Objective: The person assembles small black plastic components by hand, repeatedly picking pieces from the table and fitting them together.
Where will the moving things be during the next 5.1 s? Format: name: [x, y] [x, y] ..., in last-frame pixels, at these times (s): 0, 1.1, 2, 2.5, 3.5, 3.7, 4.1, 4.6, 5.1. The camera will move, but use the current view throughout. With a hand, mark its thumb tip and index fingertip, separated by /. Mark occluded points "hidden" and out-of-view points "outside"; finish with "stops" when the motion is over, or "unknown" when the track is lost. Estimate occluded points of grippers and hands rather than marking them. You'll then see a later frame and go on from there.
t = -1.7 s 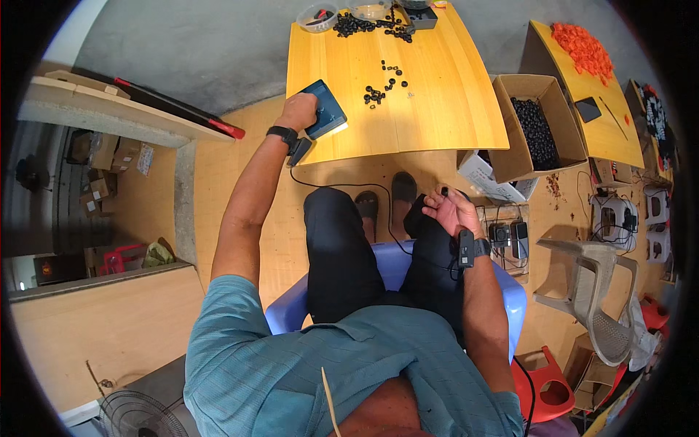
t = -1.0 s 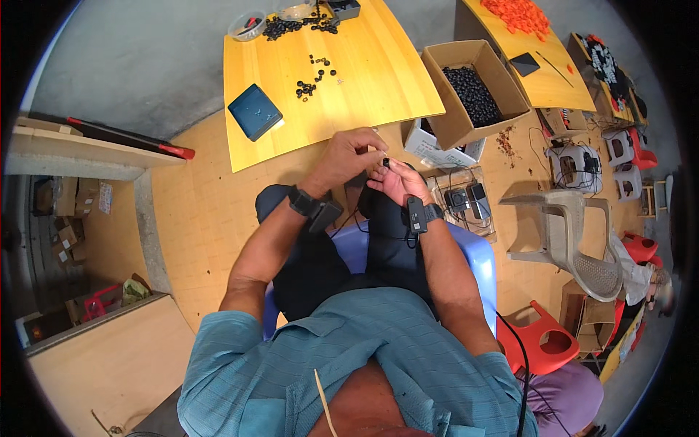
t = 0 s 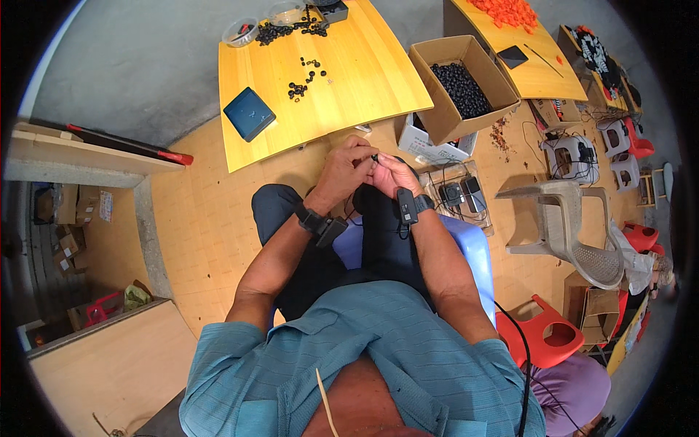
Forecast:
left hand: [372, 159]/[377, 151] [289, 89]/[287, 89] [292, 100]/[292, 98] [364, 157]/[364, 152] stops

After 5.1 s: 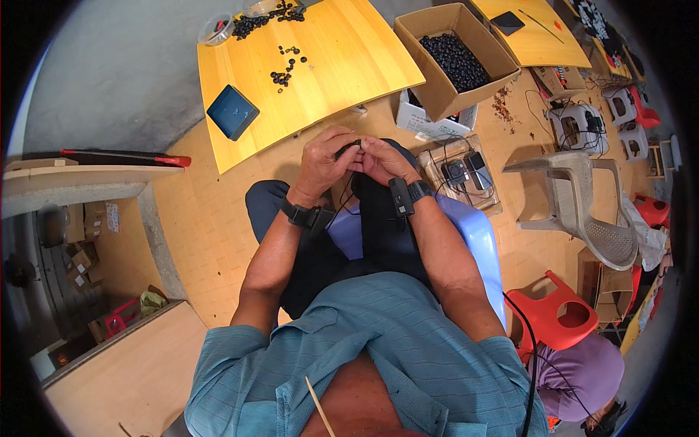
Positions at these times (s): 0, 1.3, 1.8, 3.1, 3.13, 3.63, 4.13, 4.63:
left hand: [355, 147]/[356, 138] [364, 140]/[356, 148] [353, 133]/[363, 140] [325, 138]/[327, 141] [316, 131]/[318, 134] [231, 104]/[234, 104] [236, 111]/[236, 110] [238, 128]/[236, 123]
right hand: [366, 139]/[352, 141] [361, 148]/[358, 155] [374, 137]/[359, 140] [384, 144]/[364, 141] [386, 140]/[365, 137] [381, 133]/[373, 139] stops

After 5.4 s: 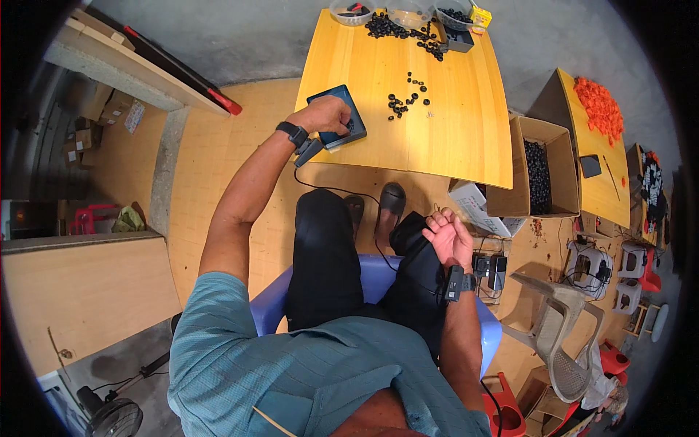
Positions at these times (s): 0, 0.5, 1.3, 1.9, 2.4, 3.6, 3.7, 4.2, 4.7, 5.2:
small black plastic wheel: hidden hidden hidden hidden [409, 121] [447, 234] [449, 235] [446, 237] [447, 240] [449, 223]
left hand: [345, 131]/[341, 124] [352, 120]/[350, 116] [353, 119]/[350, 117] [386, 102]/[387, 101] [405, 127]/[403, 121] [445, 233]/[449, 229] [445, 235]/[449, 232] [444, 243]/[450, 235] [445, 245]/[450, 238] [394, 124]/[392, 125]
right hand: [458, 216]/[446, 215] [460, 216]/[447, 215] [460, 216]/[446, 213] [458, 216]/[443, 212] [453, 217]/[440, 211] [454, 234]/[443, 230] [455, 234]/[444, 232] [452, 235]/[440, 231] [452, 240]/[439, 235] [456, 224]/[446, 225]

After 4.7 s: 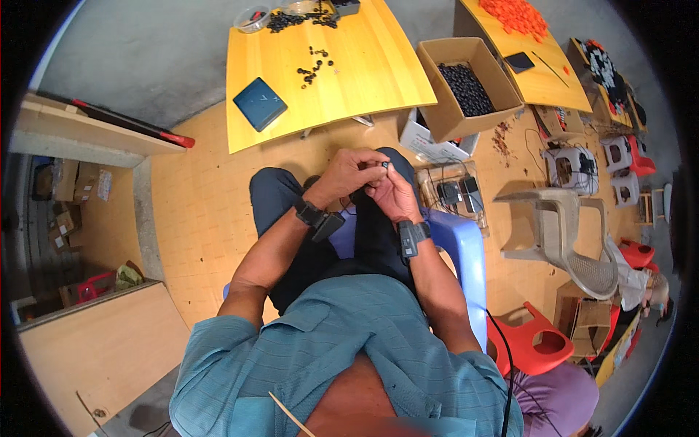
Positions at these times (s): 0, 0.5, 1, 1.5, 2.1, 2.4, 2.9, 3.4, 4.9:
small black plastic wheel: [386, 165] [381, 149] [380, 149] [382, 167] [383, 181] [382, 178] [383, 178] [383, 177] [389, 185]
small black plastic wheel: hidden hidden hidden [371, 164] [366, 179] [374, 177] [375, 174] [378, 174] [383, 185]
left hand: [383, 168]/[387, 162] [307, 92]/[307, 94] [309, 90]/[306, 89] [367, 168]/[368, 161] [369, 184]/[370, 176] [369, 179]/[374, 174] [371, 180]/[376, 174] [375, 181]/[379, 173] [386, 190]/[388, 180]
right hand: [391, 163]/[376, 164] [388, 148]/[379, 153] [387, 148]/[375, 151] [390, 165]/[378, 165] [391, 181]/[378, 178] [390, 178]/[376, 175] [392, 179]/[378, 174] [391, 177]/[379, 172] [399, 181]/[379, 183]

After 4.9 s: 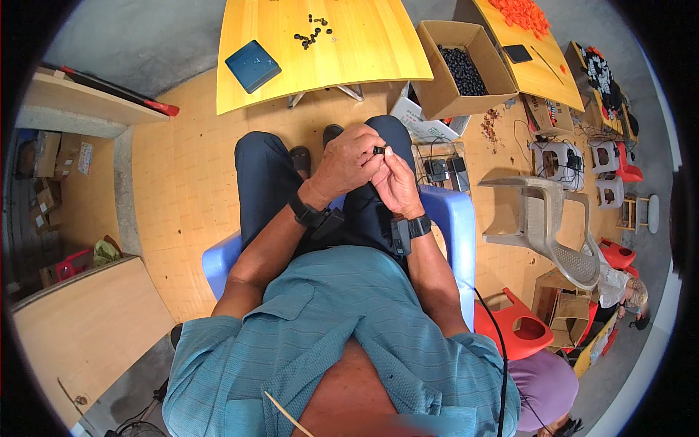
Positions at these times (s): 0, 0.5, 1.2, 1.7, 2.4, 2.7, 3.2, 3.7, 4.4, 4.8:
left hand: [378, 155]/[381, 144] [381, 155]/[382, 147] [378, 157]/[381, 148] [382, 146]/[377, 150] [379, 168]/[373, 163] [379, 161]/[375, 159] [375, 154]/[374, 160] [367, 143]/[369, 152] [357, 136]/[354, 143] [309, 53]/[298, 48]
right hand: [392, 148]/[372, 148] [391, 150]/[371, 145] [387, 150]/[365, 143] [379, 149]/[364, 154] [369, 162]/[369, 174] [370, 160]/[368, 171] [367, 164]/[365, 170] [363, 152]/[358, 160] [460, 57]/[442, 49] [396, 110]/[376, 103]

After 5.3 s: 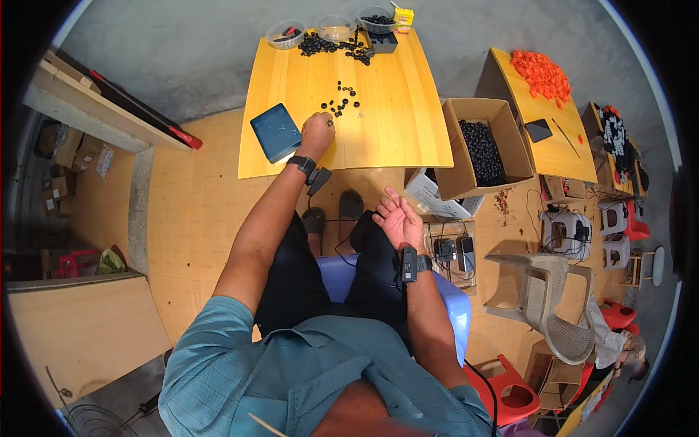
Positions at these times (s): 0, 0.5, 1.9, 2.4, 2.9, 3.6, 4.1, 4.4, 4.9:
small black plastic wheel: [330, 123] [331, 122] [387, 204] [392, 202] stops
left hand: [331, 124]/[330, 120] [331, 125]/[331, 120] [382, 209]/[384, 201] [329, 136]/[327, 125] [271, 127]/[272, 127] [280, 131]/[278, 129] [278, 123]/[277, 125] [282, 130]/[284, 126] [284, 134]/[284, 133]
right hand: [407, 198]/[388, 189] [405, 197]/[386, 188] [393, 204]/[378, 199] [398, 203]/[389, 206] stops

